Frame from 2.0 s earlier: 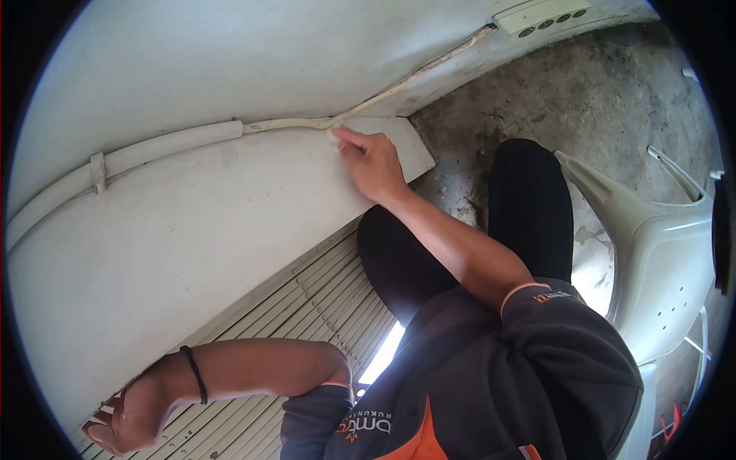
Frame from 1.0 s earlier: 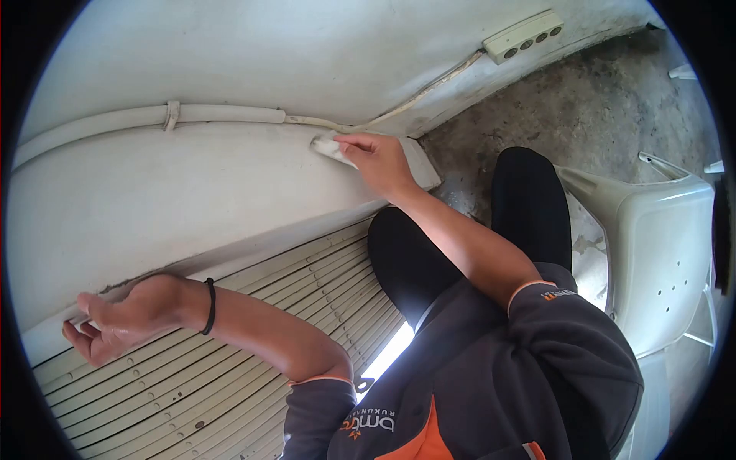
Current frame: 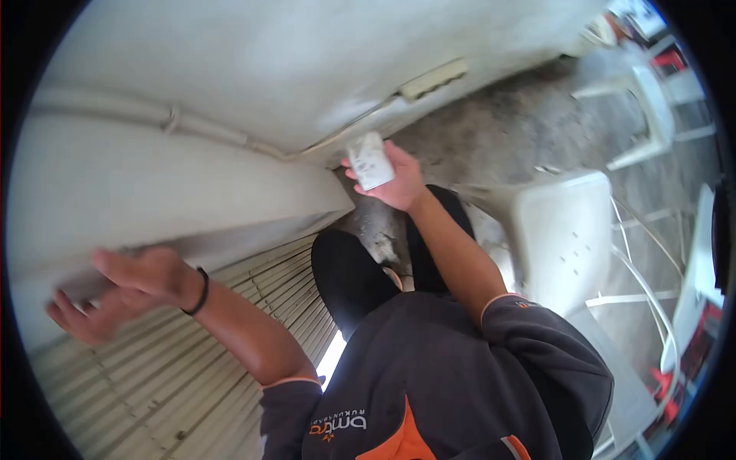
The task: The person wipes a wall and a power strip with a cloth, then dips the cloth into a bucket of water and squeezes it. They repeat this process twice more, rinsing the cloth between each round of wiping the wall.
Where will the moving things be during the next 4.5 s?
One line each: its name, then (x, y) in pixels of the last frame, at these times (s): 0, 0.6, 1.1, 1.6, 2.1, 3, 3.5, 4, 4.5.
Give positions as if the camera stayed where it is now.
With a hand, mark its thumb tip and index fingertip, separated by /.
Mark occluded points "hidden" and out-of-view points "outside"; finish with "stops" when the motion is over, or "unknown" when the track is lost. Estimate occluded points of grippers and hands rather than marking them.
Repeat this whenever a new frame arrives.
white sponge-like cleaning cloth: (369, 161) (689, 286) hidden hidden hidden hidden hidden (709, 234) hidden
left hand: (92, 238)/(60, 283) (170, 277)/(82, 289) (515, 405)/(503, 352) (620, 451)/(634, 422) (650, 425)/(653, 406) (663, 400)/(665, 390) (665, 398)/(664, 393) stops
right hand: (386, 144)/(356, 146) (709, 271)/(684, 247) unknown

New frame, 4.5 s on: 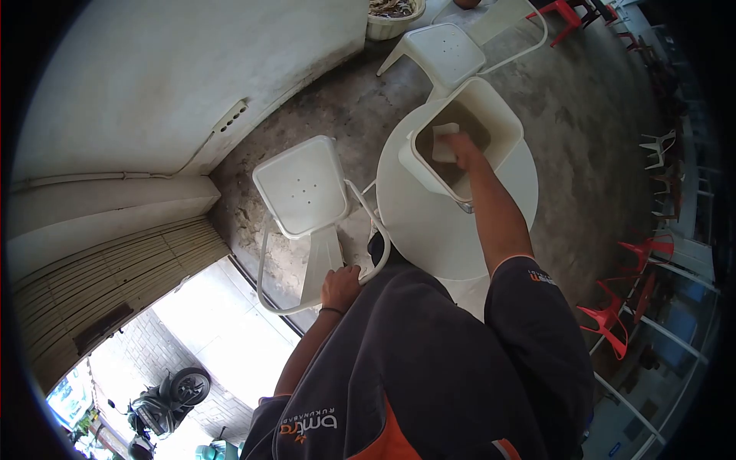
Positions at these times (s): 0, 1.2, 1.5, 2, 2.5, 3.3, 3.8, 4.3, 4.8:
white sponge-like cleaning cloth: (445, 141) (448, 141) (449, 141) (463, 147) (493, 137) (106, 184) (96, 130) (196, 74) (96, 151)
left hand: (363, 279)/(357, 276) (360, 283)/(357, 277) (362, 285)/(358, 276) (323, 291)/(312, 272) (241, 325)/(226, 320) (40, 243)/(33, 272) (45, 216)/(33, 242) stops
right hand: (437, 131)/(437, 132) (434, 132)/(441, 129) (449, 119)/(445, 131) (457, 121)/(458, 135) (476, 113)/(494, 114) (103, 188)/(105, 165) (94, 138)/(87, 134) (190, 75)/(205, 70) (97, 154)/(91, 151)

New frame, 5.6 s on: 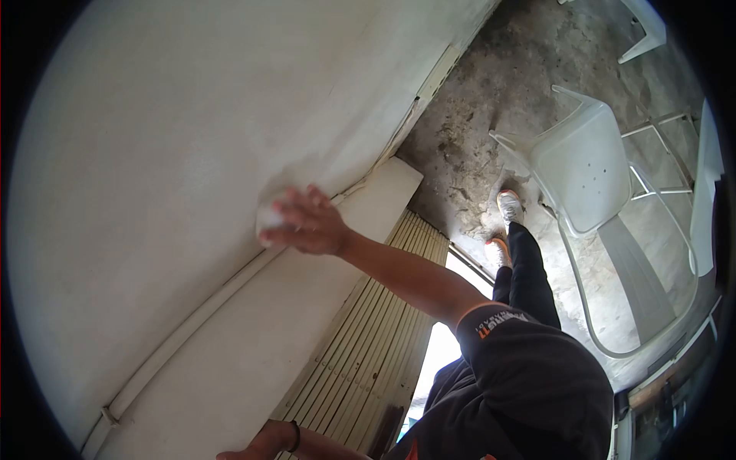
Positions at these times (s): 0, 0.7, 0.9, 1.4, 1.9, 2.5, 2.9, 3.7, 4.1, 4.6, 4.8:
white sponge-like cleaning cloth: (274, 220) (418, 80) (459, 150) (593, 161) (587, 0) outside hidden hidden hidden hidden hidden
left hand: (213, 459)/outside (213, 451)/outside (214, 448)/outside (214, 446)/outside (162, 294)/(125, 357) outside unknown
right hand: (277, 232)/(262, 236) (431, 71)/(423, 69) (473, 142)/(461, 138) (615, 153)/(590, 135) outside outside unknown

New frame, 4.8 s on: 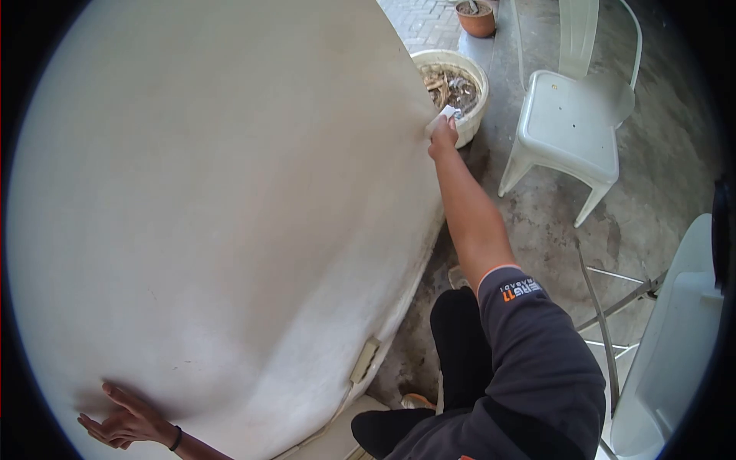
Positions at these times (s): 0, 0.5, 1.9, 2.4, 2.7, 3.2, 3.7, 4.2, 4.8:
white sponge-like cleaning cloth: (444, 118) (378, 360) (439, 360) (394, 288) (411, 267) (425, 264) (429, 254) (421, 246) (414, 247)
left hand: (105, 380)/(79, 412) (113, 376)/(84, 384) (243, 417)/(215, 445) (417, 336)/(412, 322) (446, 310)/(443, 291) (448, 306)/(440, 286) (452, 304)/(443, 283) (450, 304)/(442, 284) (447, 299)/(438, 282)
right hand: (441, 116)/(444, 112) (384, 347)/(378, 344) (439, 357)/(439, 345) (392, 291)/(404, 280) (404, 275)/(407, 270) (419, 269)/(427, 263) (428, 257)/(431, 253) (419, 255)/(422, 246) (415, 256)/(419, 246)

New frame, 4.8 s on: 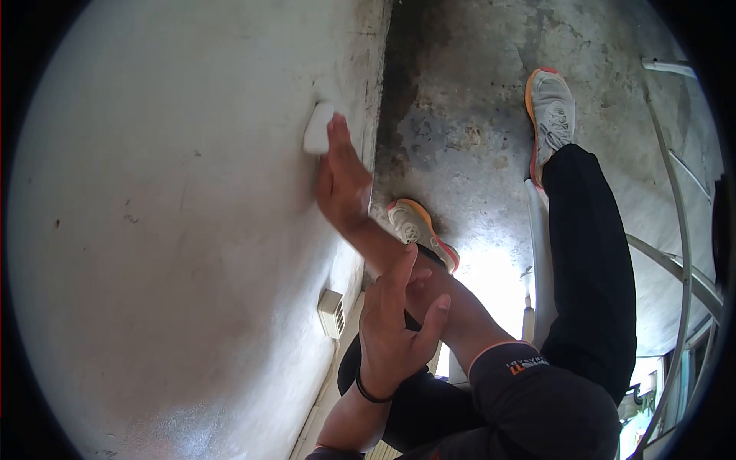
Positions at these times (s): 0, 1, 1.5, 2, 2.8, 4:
white sponge-like cleaning cloth: (320, 129) (329, 74) (317, 54) outside (336, 0) outside
left hand: (444, 298)/(410, 249) (445, 293)/(404, 242) (450, 277)/(416, 223) (450, 268)/(412, 214) (451, 247)/(391, 194) (453, 194)/(406, 151)
right hand: (332, 150)/(331, 122) (346, 86)/(341, 68) (342, 73)/(344, 45) (382, 17)/(381, 11) (345, 20)/outside outside

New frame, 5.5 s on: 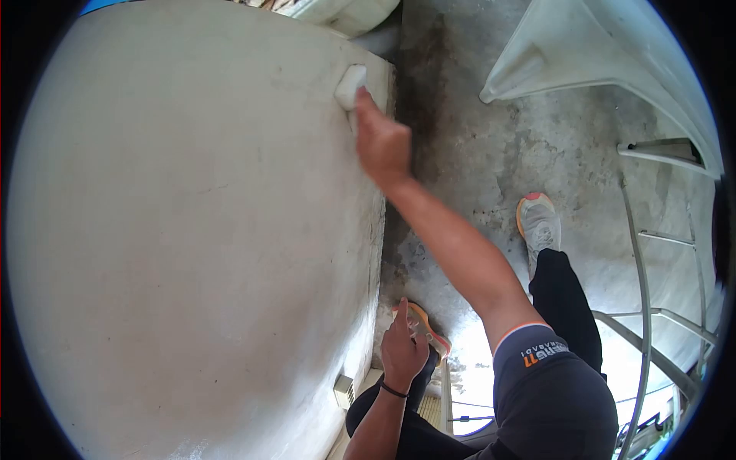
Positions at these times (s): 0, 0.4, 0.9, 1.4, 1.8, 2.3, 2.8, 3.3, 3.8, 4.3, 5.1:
white sponge-like cleaning cloth: (351, 89) (364, 41) (375, 83) (331, 117) (373, 57) (384, 116) (409, 241) hidden hidden hidden hidden
left hand: (418, 335)/(403, 300) (414, 341)/(399, 306) (409, 342)/(390, 308) (412, 340)/(390, 306) (414, 339)/(389, 307) (410, 336)/(370, 308) (384, 367)/(341, 339) (430, 394)/(398, 380) (509, 430)/(498, 413) (531, 407)/(521, 399) (530, 413)/(520, 402)
right hand: (370, 101)/(368, 89) (380, 49)/(378, 45) (396, 67)/(393, 66) (337, 136)/(346, 97) (368, 74)/(376, 57) (384, 123)/(389, 110) (422, 238)/(404, 229) unknown

